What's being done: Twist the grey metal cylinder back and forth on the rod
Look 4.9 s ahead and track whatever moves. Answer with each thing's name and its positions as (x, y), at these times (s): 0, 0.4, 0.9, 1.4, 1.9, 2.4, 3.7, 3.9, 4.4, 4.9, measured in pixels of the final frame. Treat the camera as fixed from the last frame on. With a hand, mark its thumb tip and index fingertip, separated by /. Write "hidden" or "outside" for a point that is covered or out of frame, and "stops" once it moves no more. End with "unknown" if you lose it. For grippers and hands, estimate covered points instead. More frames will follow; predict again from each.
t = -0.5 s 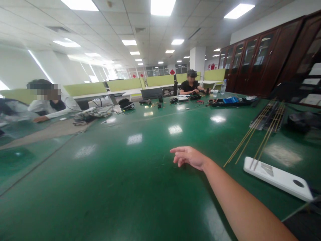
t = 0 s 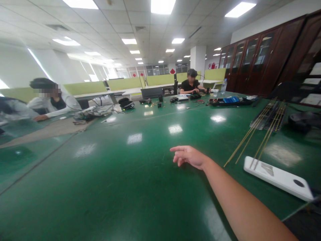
right hand: (174, 155)/(170, 152) (174, 153)/(171, 151) (176, 158)/(172, 145) (171, 165)/(169, 159) (170, 164)/(169, 161) (171, 165)/(170, 163) (172, 163)/(172, 162) stops

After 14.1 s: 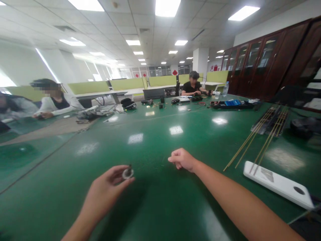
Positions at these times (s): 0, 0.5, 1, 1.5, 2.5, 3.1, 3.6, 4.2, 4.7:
right hand: (168, 160)/(174, 162) (172, 163)/(169, 152) (171, 166)/(166, 159) (169, 164)/(167, 162) stops

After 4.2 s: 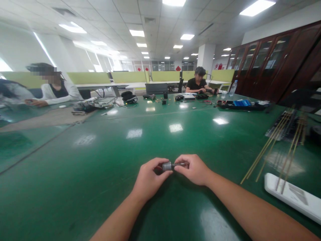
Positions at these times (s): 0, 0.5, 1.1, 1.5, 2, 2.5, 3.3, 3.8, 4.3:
right hand: (176, 169)/(174, 167) (176, 168)/(175, 167) (178, 167)/(177, 166) (178, 166)/(178, 165) (179, 165)/(178, 164) (180, 164)/(179, 163) (181, 163)/(180, 162) stops

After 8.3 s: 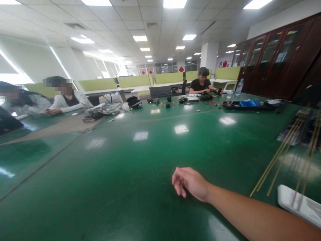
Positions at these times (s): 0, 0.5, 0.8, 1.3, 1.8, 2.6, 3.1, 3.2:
right hand: (176, 167)/(173, 184) (175, 168)/(173, 185) (175, 170)/(173, 184) (179, 181)/(175, 165) (179, 183)/(174, 170) (176, 177)/(174, 173) stops

